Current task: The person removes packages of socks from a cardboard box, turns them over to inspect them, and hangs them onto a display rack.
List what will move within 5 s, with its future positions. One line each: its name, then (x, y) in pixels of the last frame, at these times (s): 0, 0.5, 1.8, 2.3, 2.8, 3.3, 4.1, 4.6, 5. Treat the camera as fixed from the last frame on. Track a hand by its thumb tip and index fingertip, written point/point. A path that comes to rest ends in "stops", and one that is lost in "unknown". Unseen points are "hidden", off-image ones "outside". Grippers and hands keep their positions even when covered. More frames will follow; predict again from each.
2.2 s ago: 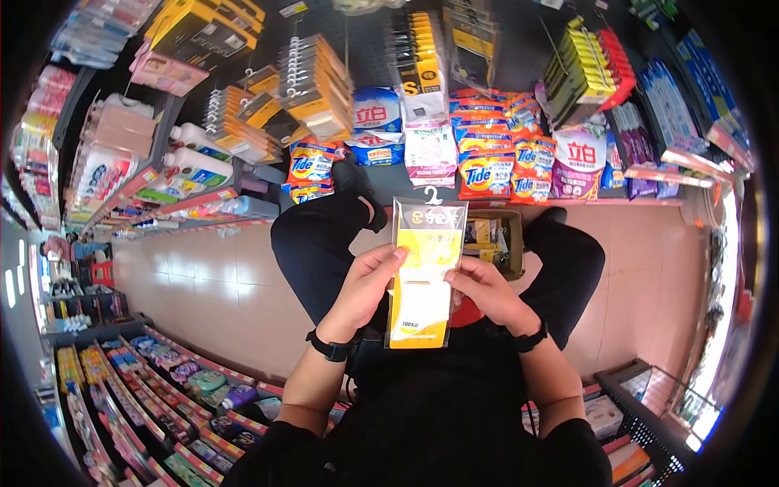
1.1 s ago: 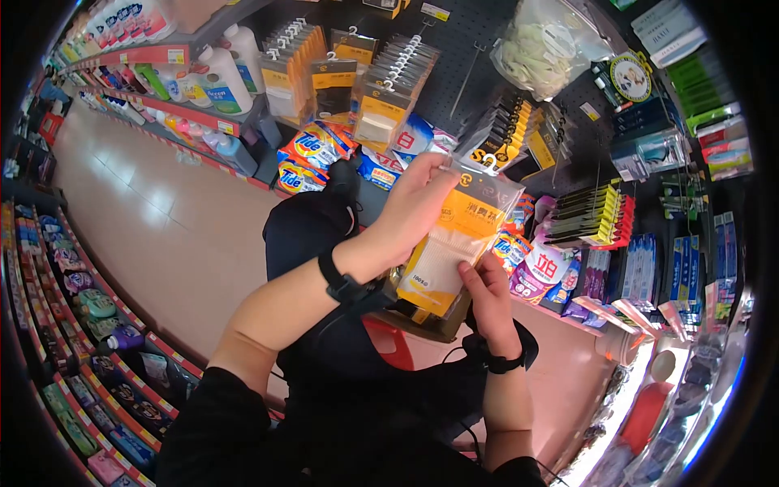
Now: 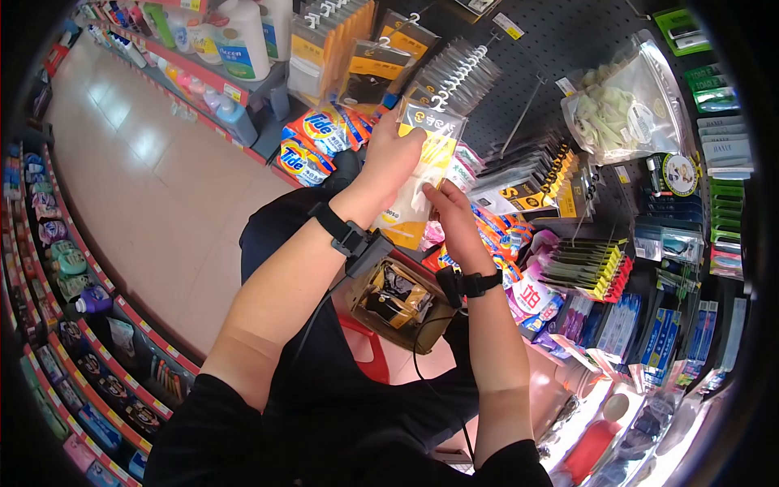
white socks in yellow package: (417, 173) (425, 137) (417, 129) stops
black socks in yellow package: hidden hidden (384, 308) (384, 308) (384, 308) (384, 305) (396, 300) (413, 297) (404, 252)
left hand: (419, 132)/(421, 116) (423, 133)/(413, 112) (455, 249)/(452, 233) (465, 257)/(471, 242) (469, 261)/(476, 246) (467, 260)/(472, 244) (457, 266)/(460, 250) (448, 267)/(448, 254) (451, 209)/(447, 203)
right hand: (426, 186)/(417, 185) (416, 162)/(408, 166) (389, 327)/(387, 327) (400, 312)/(397, 315) (407, 308)/(408, 310) (410, 298)/(410, 302) (407, 311)/(408, 306) (441, 286)/(439, 286) (445, 242)/(440, 231)

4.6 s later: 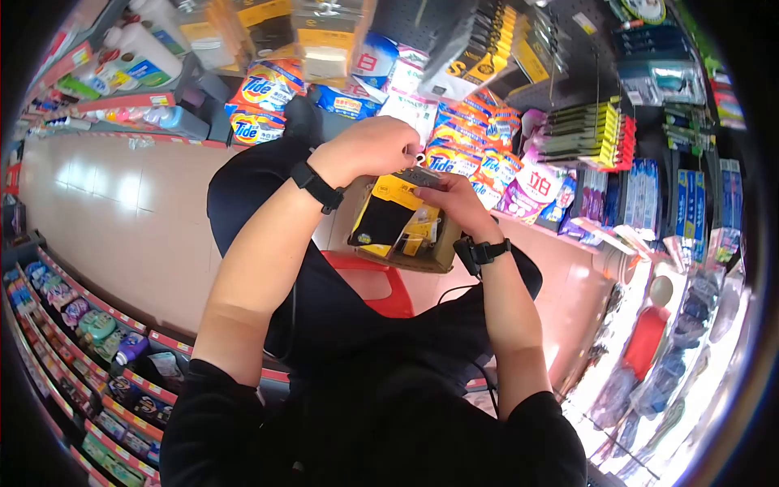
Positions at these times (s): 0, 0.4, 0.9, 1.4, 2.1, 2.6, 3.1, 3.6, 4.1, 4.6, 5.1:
black socks in yellow package: (389, 211) (355, 164) (293, 61) (275, 48) (260, 36) stops
left hand: (412, 165)/(408, 152) (376, 98)/(371, 95) (261, 32)/(238, 15) (254, 50)/(227, 36) (290, 55)/(277, 44) (348, 112)/(337, 94) (324, 50)/(308, 37) (368, 115)/(362, 93) (393, 130)/(390, 110) (425, 140)/(426, 123) (431, 147)/(432, 132)
right hand: (417, 190)/(417, 192) (394, 139)/(386, 130) (301, 99)/(298, 97) (277, 71)/(273, 69) (301, 88)/(302, 93) (401, 234)/(399, 233) (401, 240)/(397, 238) (404, 241)/(402, 246) (404, 244)/(403, 248) (420, 238)/(420, 241) (411, 242)/(415, 236)

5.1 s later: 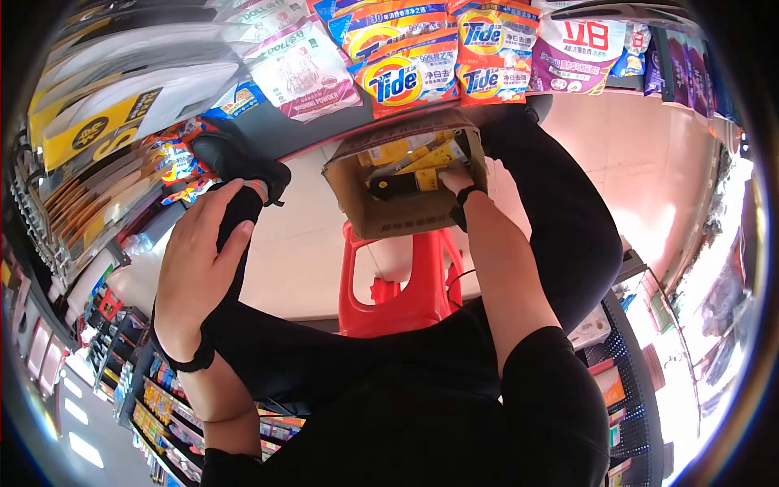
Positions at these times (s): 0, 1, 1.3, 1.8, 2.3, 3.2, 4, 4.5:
black socks package with round yellow sticker: (409, 183) (369, 204) (277, 333) (174, 392) (179, 400) (167, 374) (124, 339) (119, 326)
left hand: (245, 224)/(237, 183) (227, 288)/(208, 246) (246, 323)/(233, 284) (155, 371)/(154, 345) (96, 360)/(97, 344) (90, 335)/(86, 321) (95, 317)/(91, 302) (99, 324)/(96, 314)
right hand: (434, 175)/(440, 158) (400, 175)/(404, 164) (304, 297)/(308, 276) (206, 387)/(187, 315) (250, 356)/(259, 361) (217, 334)/(210, 323) (150, 331)/(142, 316) (141, 316)/(136, 302)

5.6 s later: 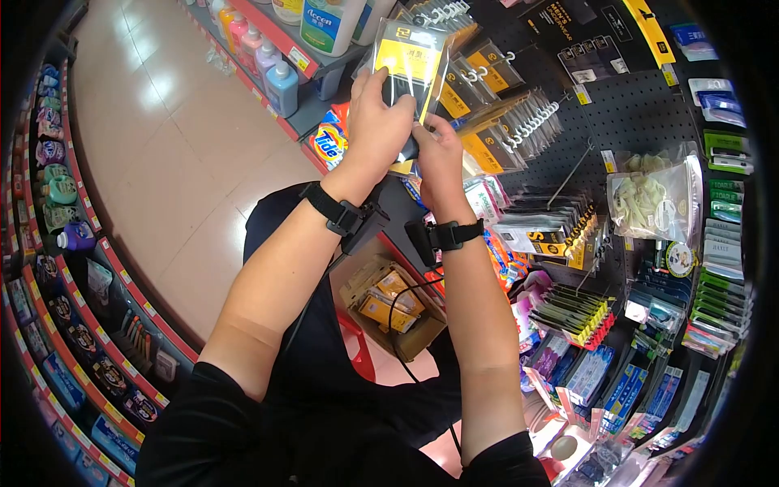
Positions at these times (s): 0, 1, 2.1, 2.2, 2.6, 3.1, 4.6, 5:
black socks package with round yellow sticker: (403, 88) (378, 74) (403, 80) (404, 81) (419, 82) (484, 165) (557, 378) (580, 358)
left hand: (403, 99)/(379, 72) (418, 109)/(400, 86) (420, 113)/(411, 93) (421, 111)/(411, 90) (403, 92)/(388, 72) (414, 84)/(416, 81) (535, 324)/(531, 315) (537, 324)/(527, 321)

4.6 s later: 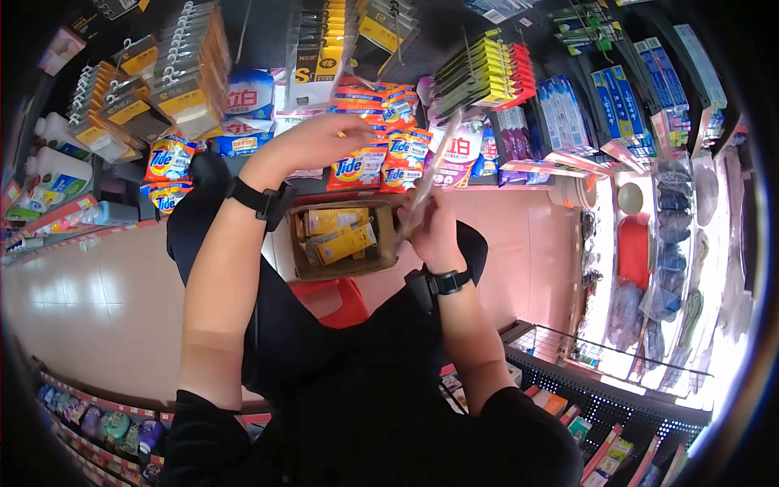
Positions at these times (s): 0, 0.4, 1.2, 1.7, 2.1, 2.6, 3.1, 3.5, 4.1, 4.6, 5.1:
black socks package with round yellow sticker: (428, 173) (395, 130) (371, 84) (360, 63) stops
olive socks in yellow package: (342, 243) (342, 243) (342, 243) (342, 243) (342, 243) (342, 243) (342, 243) (330, 250) (331, 244) (328, 233) (331, 208)
left hand: (368, 141)/(367, 136) (369, 140)/(364, 146) (349, 140)/(341, 116) (321, 148)/(318, 130) (303, 156)/(298, 137) (299, 170)/(297, 151) (319, 173)/(321, 155) (324, 174)/(326, 156) (325, 172)/(325, 154) (324, 174)/(322, 157) (341, 204)/(332, 193)
right hand: (430, 183)/(418, 182) (420, 147)/(414, 145) (391, 99)/(391, 103) (374, 141)/(370, 144) (342, 238)/(345, 242) (333, 263)/(336, 268) (357, 230)/(364, 224) (349, 250)/(358, 240) (346, 244)/(357, 238) (336, 229)/(336, 231) (360, 212)/(355, 204)

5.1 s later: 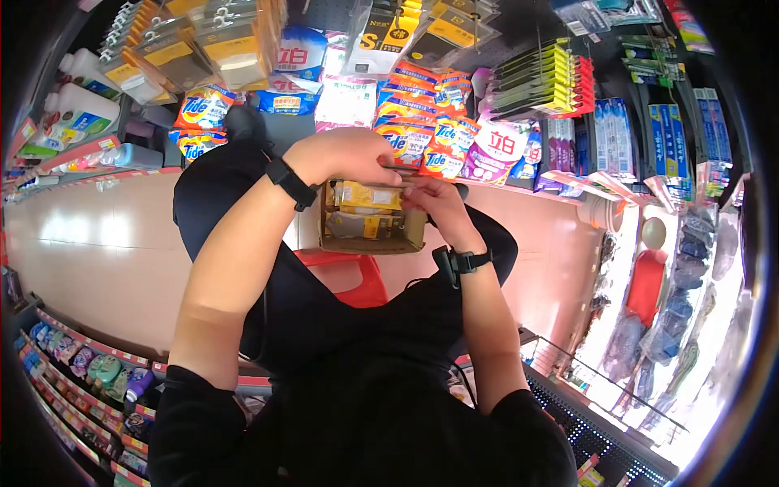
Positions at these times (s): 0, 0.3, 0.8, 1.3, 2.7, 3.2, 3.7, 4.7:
olive socks in yellow package: (383, 186) (390, 220) (381, 198) (412, 161) (439, 60) (443, 48) (438, 35) hidden
left hand: (392, 183)/(382, 170) (402, 175)/(399, 162) (419, 122)/(412, 119) (424, 88)/(421, 77) (420, 114)/(412, 80) (418, 122)/(411, 95) (376, 163)/(373, 146) (386, 165)/(390, 146)
right hand: (407, 194)/(401, 184) (423, 181)/(419, 177) (394, 208)/(389, 197) (420, 179)/(418, 161) (453, 62)/(440, 66) (454, 56)/(445, 71) (383, 210)/(383, 207) (380, 206)/(383, 206)

